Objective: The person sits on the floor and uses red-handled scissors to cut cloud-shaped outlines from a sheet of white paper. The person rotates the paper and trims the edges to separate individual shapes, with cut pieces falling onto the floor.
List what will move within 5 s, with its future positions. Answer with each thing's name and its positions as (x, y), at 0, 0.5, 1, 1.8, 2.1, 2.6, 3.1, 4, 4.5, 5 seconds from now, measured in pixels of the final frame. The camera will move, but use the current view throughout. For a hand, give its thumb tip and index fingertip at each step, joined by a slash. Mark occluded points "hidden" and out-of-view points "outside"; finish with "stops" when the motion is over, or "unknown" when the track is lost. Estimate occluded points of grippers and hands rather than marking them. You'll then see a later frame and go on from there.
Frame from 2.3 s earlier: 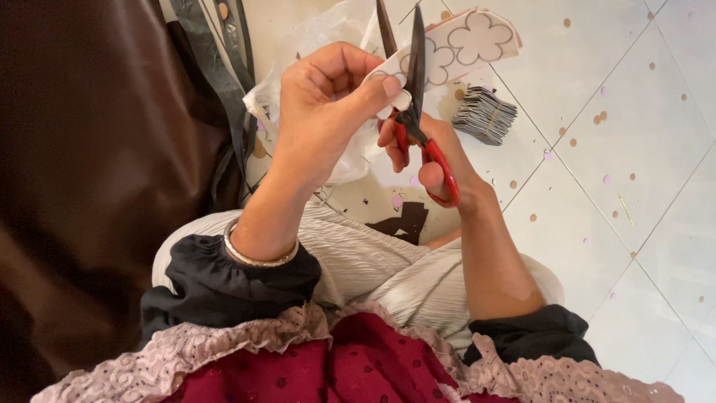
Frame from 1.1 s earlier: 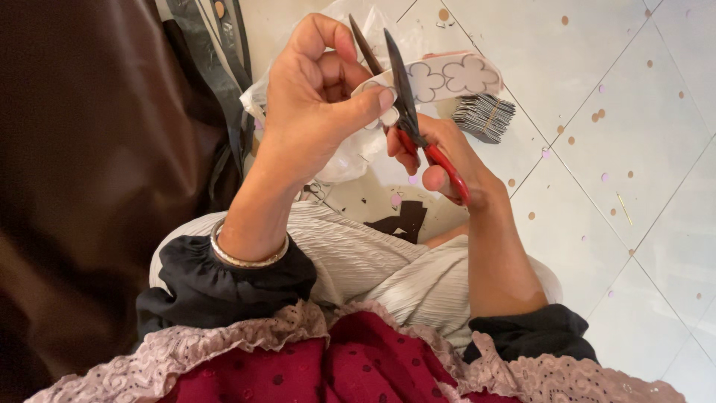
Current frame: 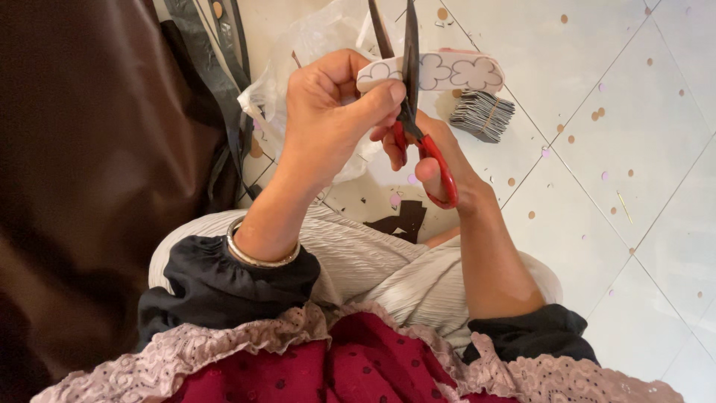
paper strip with flower outlines: (439, 72) (446, 56) (436, 96) (435, 104) (432, 117) (434, 106) (427, 109) (438, 98) (411, 64) (411, 64)
left hand: (394, 87)/(381, 95) (398, 84)/(384, 96) (391, 94)/(375, 104) (386, 84)/(379, 90) (384, 96)/(372, 104) (386, 80)/(382, 90) (379, 80)/(374, 94) (386, 82)/(369, 99) stops
right hand: (440, 171)/(380, 137) (440, 169)/(387, 133) (463, 180)/(397, 150) (464, 175)/(400, 147) (463, 188)/(393, 148) (459, 179)/(394, 149) (452, 180)/(393, 135) (450, 168)/(369, 137) (452, 161)/(381, 150) (450, 155)/(371, 146)

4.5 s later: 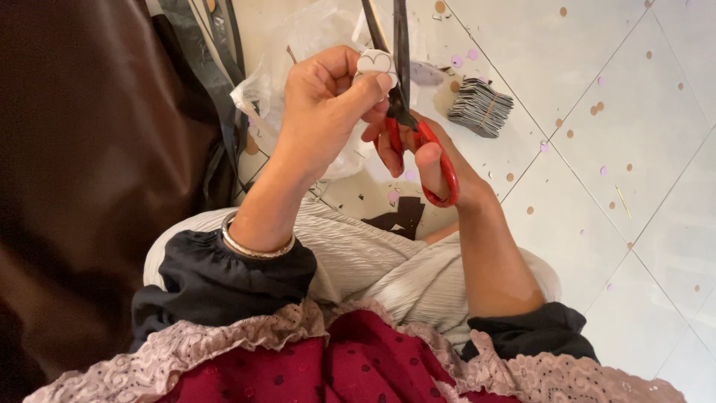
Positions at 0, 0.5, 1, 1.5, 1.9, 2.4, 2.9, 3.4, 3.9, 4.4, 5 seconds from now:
red-handled scissors: (404, 114) (400, 114) (394, 113) (395, 113) (401, 113) (394, 113) (395, 114) (390, 116) (466, 70) (485, 67) (471, 67)
small white paper flower cutout: (376, 67) (373, 68) (367, 66) (363, 67) (359, 58) (352, 55) (340, 44) (340, 53) (387, 89) (406, 95) (352, 62)
left hand: (380, 77)/(366, 92) (378, 78)/(362, 95) (370, 73)/(362, 85) (370, 74)/(362, 82) (364, 67)/(356, 74) (358, 66)/(352, 70) (343, 50)/(338, 53) (338, 53)/(330, 52) (381, 89)/(390, 78) (390, 92)/(392, 78) (344, 62)/(339, 53)
right hand: (449, 154)/(378, 145) (447, 148)/(367, 141) (438, 140)/(367, 147) (447, 139)/(375, 149) (448, 142)/(363, 138) (440, 139)/(389, 159) (431, 139)/(387, 159) (417, 134)/(392, 163) (415, 98)/(423, 92) (425, 85)/(439, 78) (445, 83)/(430, 87)

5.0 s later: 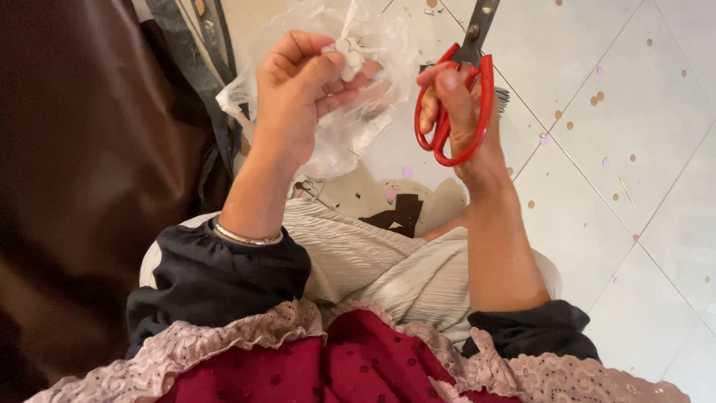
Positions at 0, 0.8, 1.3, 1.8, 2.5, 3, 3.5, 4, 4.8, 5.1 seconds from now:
red-handled scissors: (468, 58) (395, 107) (392, 111) (387, 112) (397, 113) (407, 115) (409, 119) (413, 119) (435, 104) (423, 118)
small white paper flower cutout: (346, 57) (279, 8) (278, 5) (284, 7) (292, 13) (298, 17) (301, 20) (307, 24) (296, 22) (310, 24)
left hand: (337, 57)/(332, 49) (290, 17)/outside (288, 7)/outside (290, 10)/outside (301, 21)/(295, 11) (305, 26)/(299, 15) (310, 31)/(304, 16) (314, 37)/(305, 17) (297, 31)/(292, 24) (309, 41)/(307, 17)
right hand: (442, 75)/(427, 81) (376, 158)/(387, 127) (372, 156)/(389, 136) (370, 150)/(384, 142) (378, 157)/(401, 147) (386, 160)/(421, 148) (389, 158)/(422, 153) (392, 160)/(429, 150) (420, 146)/(430, 135) (407, 164)/(423, 141)

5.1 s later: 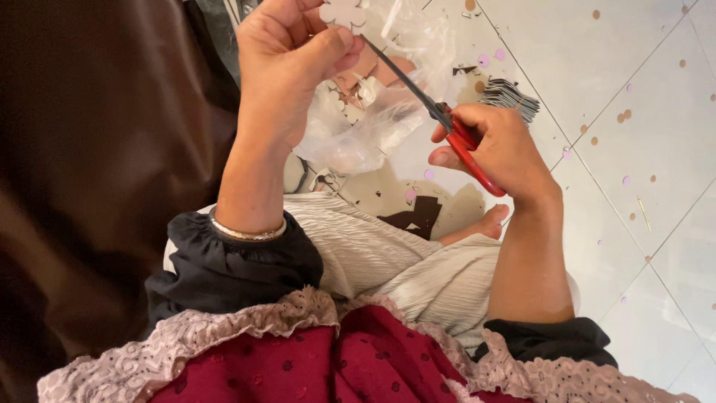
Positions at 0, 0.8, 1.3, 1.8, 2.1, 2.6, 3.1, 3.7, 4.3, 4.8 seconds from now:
red-handled scissors: (445, 119) (452, 122) (451, 125) (449, 127) (448, 127) (450, 126) (451, 125) (456, 123) (485, 104) (503, 75)
small white paper flower cutout: (343, 13) (355, 27) (356, 29) (356, 31) (355, 30) (357, 33) (359, 31) (364, 23) (359, 17) (428, 101)
left hand: (341, 31)/(341, 6) (353, 47)/(348, 5) (353, 50)/(350, 8) (353, 52)/(350, 9) (352, 51)/(349, 10) (354, 54)/(351, 11) (353, 56)/(351, 11) (363, 48)/(360, 18) (354, 30)/(351, 26) (429, 108)/(429, 88)
right hand: (426, 163)/(443, 142) (435, 171)/(451, 142) (438, 172)/(449, 149) (437, 170)/(448, 152) (434, 170)/(451, 155) (436, 175)/(469, 159) (435, 169)/(445, 145) (444, 163)/(453, 153) (471, 144)/(471, 127) (446, 101)/(464, 92)

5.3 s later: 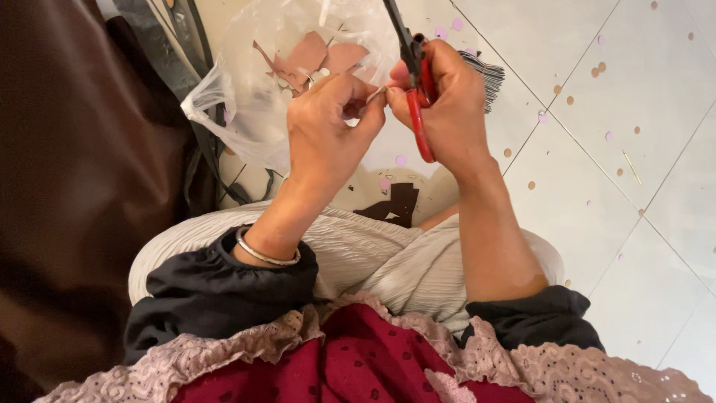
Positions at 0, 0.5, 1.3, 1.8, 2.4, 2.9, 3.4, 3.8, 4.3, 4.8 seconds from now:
red-handled scissors: (413, 65) (448, 48) (443, 52) (455, 44) (382, 90) (380, 97) (373, 97) (369, 101) (376, 102) (377, 105)
small white paper flower cutout: (377, 93) (378, 98) (373, 100) (373, 81) (331, 41) (342, 50) (352, 55) (358, 57) (359, 61) (361, 66)
left hand: (381, 95)/(368, 96) (382, 93)/(382, 101) (377, 103)/(367, 109) (374, 86)/(369, 84) (316, 31)/(318, 27) (331, 42)/(327, 30) (342, 44)/(331, 39) (346, 44)/(335, 45) (348, 49)/(339, 47) (349, 51)/(340, 52)
right hand: (389, 90)/(405, 74) (396, 94)/(410, 79) (390, 95)/(409, 83) (404, 72)/(412, 66) (377, 121)/(362, 112) (393, 121)/(355, 123) (385, 114)/(361, 132) (385, 121)/(358, 135) (395, 128)/(374, 138) (408, 140)/(355, 132)

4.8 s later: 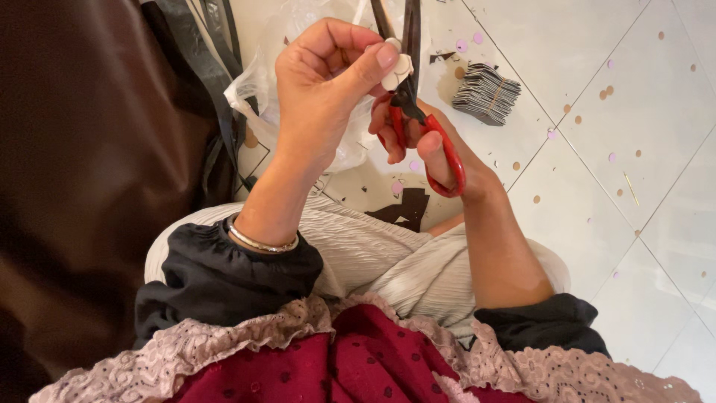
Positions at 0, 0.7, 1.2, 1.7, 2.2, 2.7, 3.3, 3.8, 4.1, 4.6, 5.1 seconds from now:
red-handled scissors: (409, 105) (418, 102) (414, 108) (414, 110) (439, 77) (460, 67) (453, 71) (434, 84) (424, 102) stops
small white paper flower cutout: (395, 65) (387, 61) (384, 71) (382, 74) (383, 68) (404, 81) (387, 70) (337, 21) (313, 15) (319, 13) (320, 13)
left hand: (385, 48)/(375, 48) (375, 50)/(369, 41) (378, 56)/(372, 50) (377, 61)/(370, 53) (369, 52)/(366, 46) (381, 57)/(393, 70) (381, 59)/(388, 50) (338, 36)/(331, 6) (313, 24)/(300, 15) (324, 24)/(309, 4) (326, 23)/(312, 12)
right hand: (446, 142)/(378, 132) (463, 147)/(391, 126) (447, 151)/(393, 129) (451, 148)/(404, 137) (440, 114)/(405, 97) (421, 90)/(423, 107) (422, 98)/(415, 112) (411, 109)/(422, 117) (402, 142)/(429, 133) (403, 145)/(430, 129) (401, 145)/(436, 135)

